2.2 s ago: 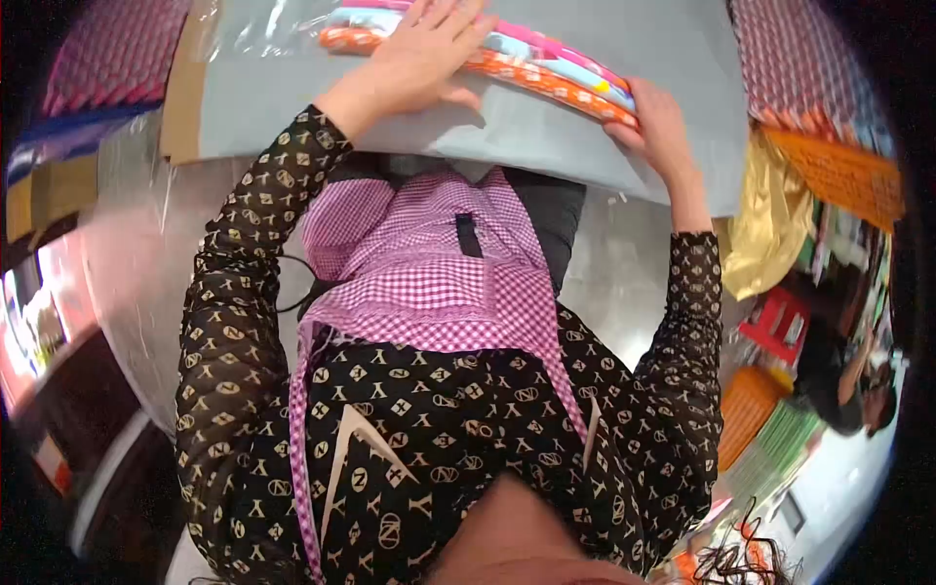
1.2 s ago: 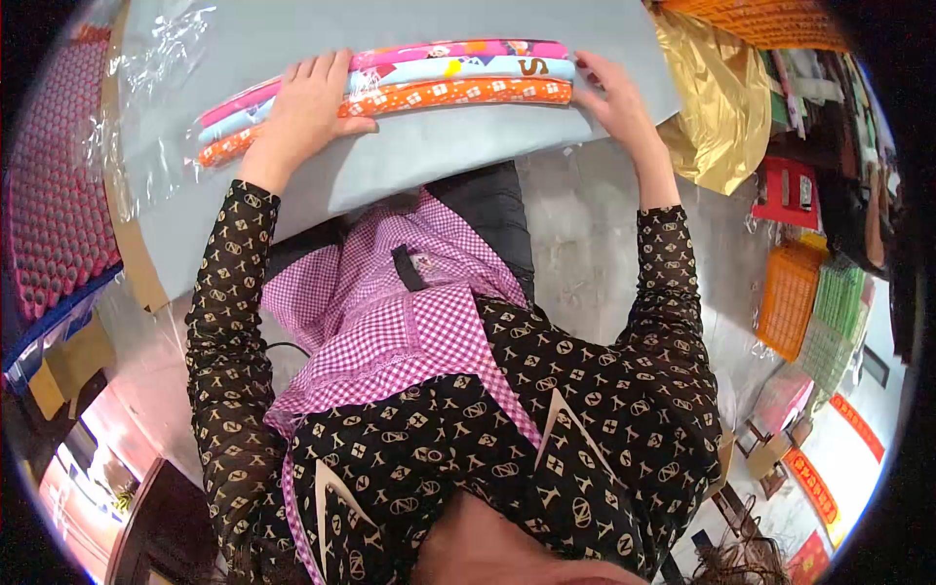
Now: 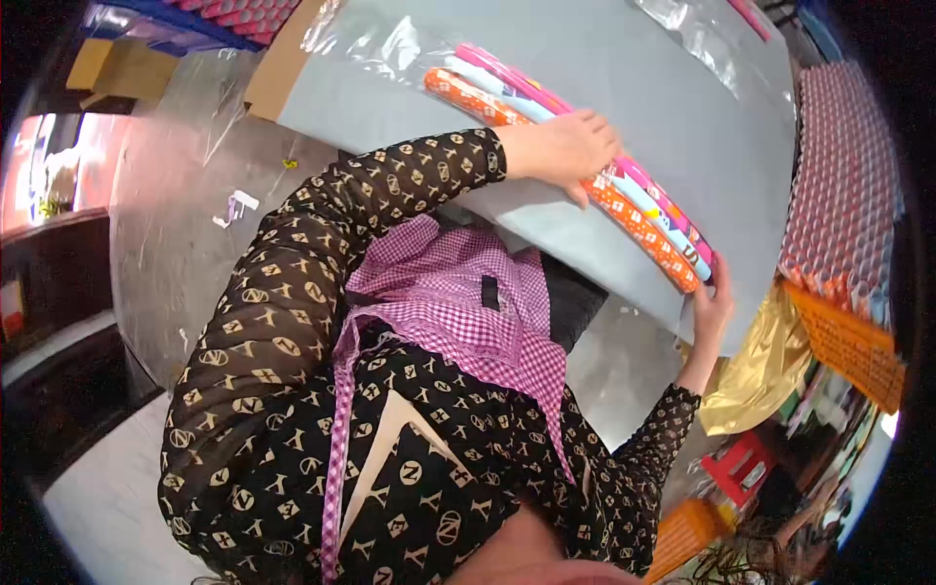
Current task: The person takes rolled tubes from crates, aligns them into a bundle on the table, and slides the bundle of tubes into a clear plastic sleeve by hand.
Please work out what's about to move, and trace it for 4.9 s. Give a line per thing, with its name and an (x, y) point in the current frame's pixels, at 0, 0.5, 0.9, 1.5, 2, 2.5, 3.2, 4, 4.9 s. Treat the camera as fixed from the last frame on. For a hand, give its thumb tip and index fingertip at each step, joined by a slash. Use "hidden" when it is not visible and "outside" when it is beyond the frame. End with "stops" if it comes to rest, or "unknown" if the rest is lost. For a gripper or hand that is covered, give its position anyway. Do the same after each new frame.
bundle of orange, blue and pink paper tubes: (588, 149) (589, 149) (591, 152) (595, 154) (597, 147) (592, 149) (594, 155) (603, 166) (613, 184)
clear plastic sleeve: (500, 91) (507, 95) (520, 102) (534, 109) (529, 98) (546, 116) (559, 131) (577, 147) (595, 168)
left hand: (577, 200)/(611, 146) (605, 224)/(627, 177) (628, 247)/(652, 203) (643, 270)/(690, 216) (591, 214)/(635, 150) (618, 239)/(665, 179) (655, 267)/(699, 213) (667, 279)/(704, 230) (638, 248)/(673, 193)
right hand: (697, 276)/(715, 250) (695, 275)/(719, 252) (693, 274)/(719, 254) (694, 275)/(722, 255) (693, 277)/(720, 257) (697, 272)/(725, 254) (695, 269)/(719, 249) (693, 263)/(713, 242) (692, 270)/(697, 252)

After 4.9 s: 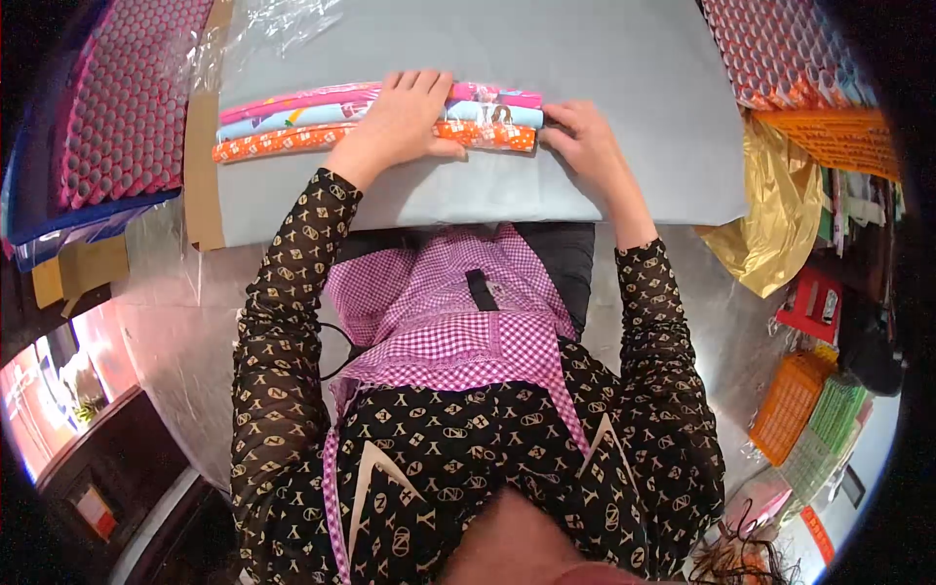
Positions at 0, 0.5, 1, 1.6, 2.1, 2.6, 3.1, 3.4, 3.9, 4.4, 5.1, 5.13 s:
bundle of orange, blue and pink paper tubes: (374, 116) (374, 119) (359, 111) (354, 106) (362, 114) (353, 117) (357, 117) (359, 117) (362, 118) stops
clear plastic sleeve: (344, 117) (347, 120) (335, 116) (331, 112) (344, 116) (341, 118) (349, 117) (354, 118) (361, 117) (369, 115) (382, 113) (382, 113)
left hand: (459, 153)/(451, 74) (464, 154)/(457, 81) (458, 152)/(443, 91) (456, 144)/(439, 96) (458, 144)/(441, 89) (458, 147)/(449, 76) stops
right hand: (544, 132)/(538, 111) (540, 131)/(530, 113) (542, 132)/(542, 121) (537, 141)/(536, 141) (534, 137)/(538, 150) (494, 97)/(506, 97) (504, 94)/(515, 95) (521, 94)/(531, 100) (540, 96)/(546, 113) (568, 102)/(571, 114) (555, 109)/(559, 120) (555, 108)/(560, 120)

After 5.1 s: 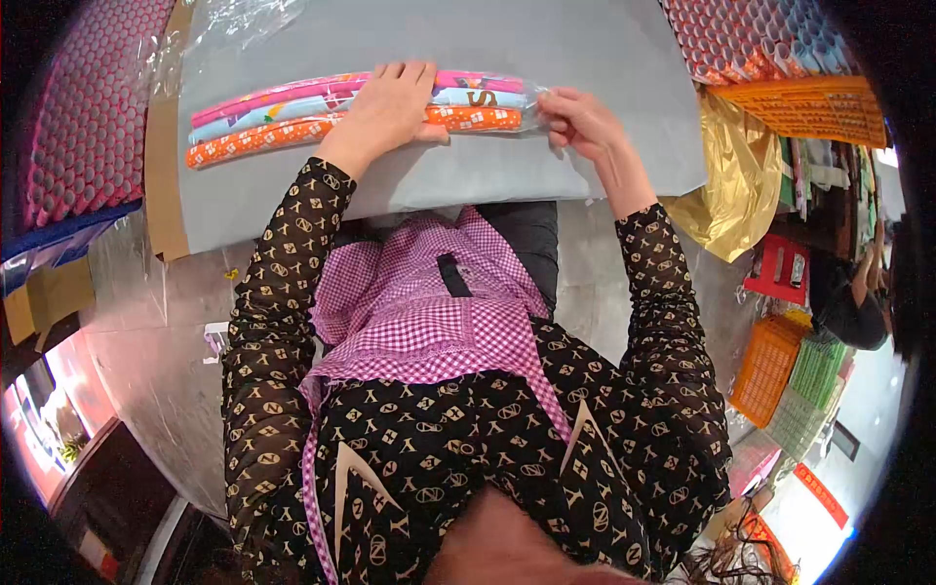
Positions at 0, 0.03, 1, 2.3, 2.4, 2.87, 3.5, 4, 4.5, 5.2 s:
bundle of orange, blue and pink paper tubes: (352, 105) (353, 105) (354, 105) (354, 107) (345, 106) (335, 107) (351, 108) (346, 108) (355, 98) (330, 102)
clear plastic sleeve: (366, 102) (366, 102) (375, 103) (373, 107) (364, 105) (362, 101) (375, 107) (365, 105) (368, 97) (339, 101)
left hand: (439, 136)/(432, 68) (439, 135)/(433, 67) (443, 135)/(432, 70) (444, 141)/(429, 81) (440, 145)/(431, 85) (438, 147)/(425, 84) (440, 137)/(433, 63) (446, 147)/(431, 76) (370, 93)/(333, 54) (200, 135)/(191, 136)
right hand: (539, 95)/(542, 105) (540, 94)/(543, 105) (569, 112)/(566, 118) (556, 126)/(542, 109) (542, 137)/(532, 118) (589, 113)/(587, 117) (594, 108)/(581, 119) (571, 103)/(562, 106) (550, 113)/(551, 109) (527, 87)/(534, 81)

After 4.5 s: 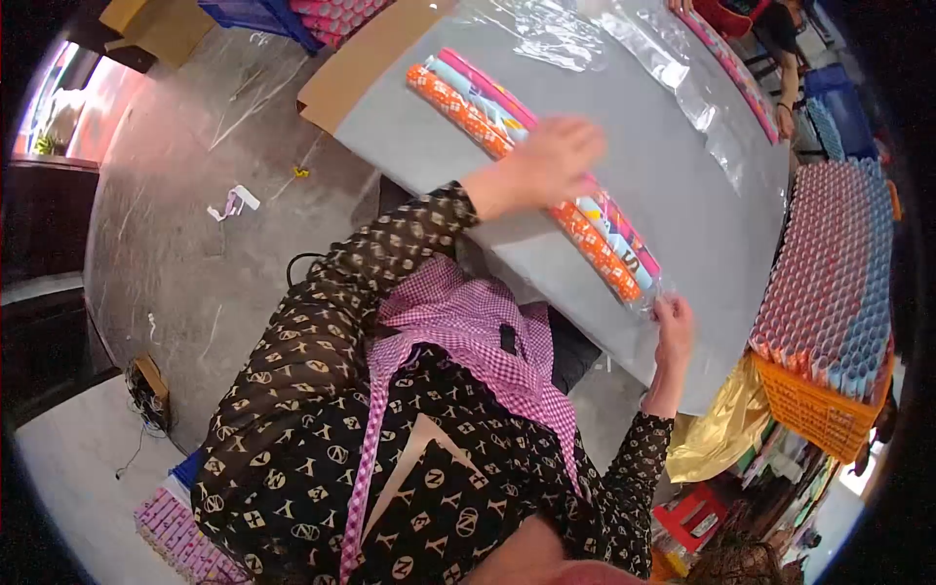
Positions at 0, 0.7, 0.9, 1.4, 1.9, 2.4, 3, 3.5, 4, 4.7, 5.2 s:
bundle of orange, blue and pink paper tubes: (550, 165) (546, 157) (547, 157) (547, 155) (548, 156) (552, 161) (548, 160) (568, 181) (561, 175) (552, 156) (547, 157)
clear plastic sleeve: (559, 174) (552, 163) (553, 162) (553, 161) (553, 162) (557, 168) (553, 165) (576, 188) (569, 184) (559, 163) (555, 164)
left hand: (593, 193)/(602, 145) (434, 65)/(421, 55) (435, 66)/(423, 57) (440, 65)/(426, 61) (435, 62)/(425, 62) (426, 58)/(419, 50) (427, 62)/(421, 54) (482, 99)/(481, 64) (566, 221)/(599, 174) (568, 235)/(603, 176) (569, 238)/(602, 180)
right hand: (658, 299)/(658, 296) (660, 272)/(665, 270) (660, 267)/(667, 265) (661, 260)/(669, 256) (659, 255)/(671, 253) (655, 280)/(672, 270) (651, 273)/(668, 262) (663, 288)/(668, 281) (636, 298)/(635, 295) (642, 290)/(642, 290) (643, 285)/(641, 287)

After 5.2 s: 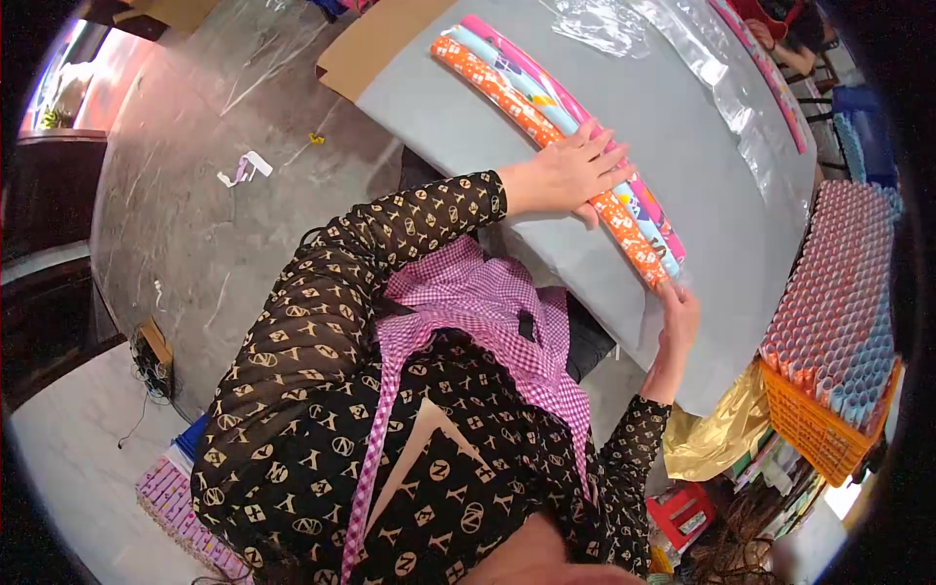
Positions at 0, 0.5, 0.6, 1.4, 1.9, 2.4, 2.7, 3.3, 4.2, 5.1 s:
bundle of orange, blue and pink paper tubes: (573, 137) (577, 141) (576, 140) (575, 143) (584, 153) (586, 158) (586, 155) (575, 140) stops
clear plastic sleeve: (581, 145) (584, 149) (584, 148) (582, 151) (592, 161) (594, 167) (593, 164) (581, 148) stops
right hand: (663, 282)/(661, 283) (657, 291)/(657, 289) (657, 290)/(656, 289) (658, 284)/(655, 286) (654, 282)/(650, 286) (648, 283)/(648, 285) (652, 286)/(651, 285) (659, 283)/(655, 284) (674, 279)/(671, 276) (675, 267)/(672, 278)

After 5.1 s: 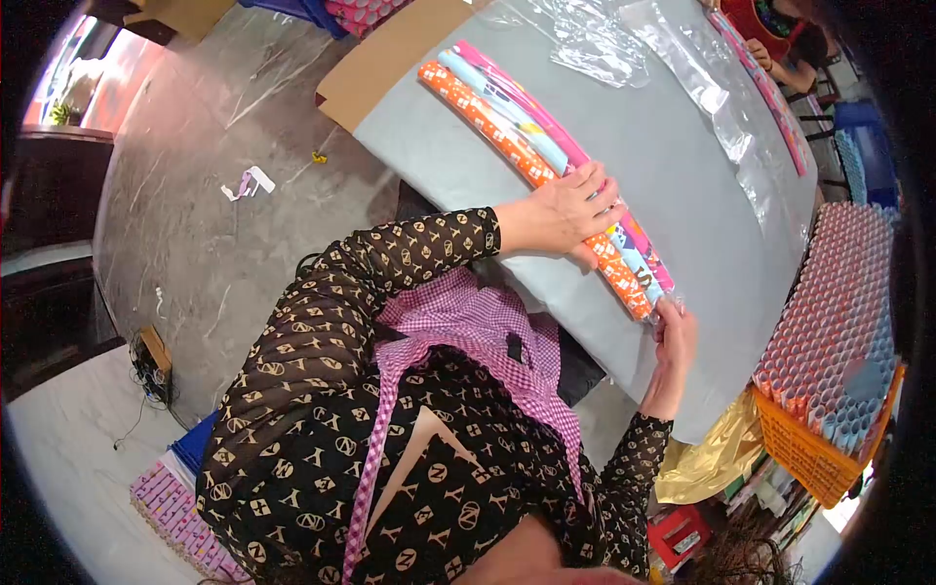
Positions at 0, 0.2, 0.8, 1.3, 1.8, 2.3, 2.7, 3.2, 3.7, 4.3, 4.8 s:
bundle of orange, blue and pink paper tubes: (563, 167) (561, 172) (581, 192) (573, 183) (583, 198) (565, 177) (563, 167) (568, 167) (569, 168) (566, 166) (571, 179)
clear plastic sleeve: (570, 175) (569, 181) (584, 199) (576, 191) (588, 205) (572, 186) (571, 176) (575, 175) (576, 177) (572, 174) (574, 188)
right hand: (662, 299)/(659, 309) (660, 297)/(656, 311) (672, 300)/(665, 296) (678, 310)/(668, 312) (677, 308)/(665, 312) (671, 293)/(666, 300) (672, 288)/(668, 292) (674, 286)/(677, 301) (673, 288)/(673, 300) (672, 285)/(672, 297) (679, 305)/(672, 311)

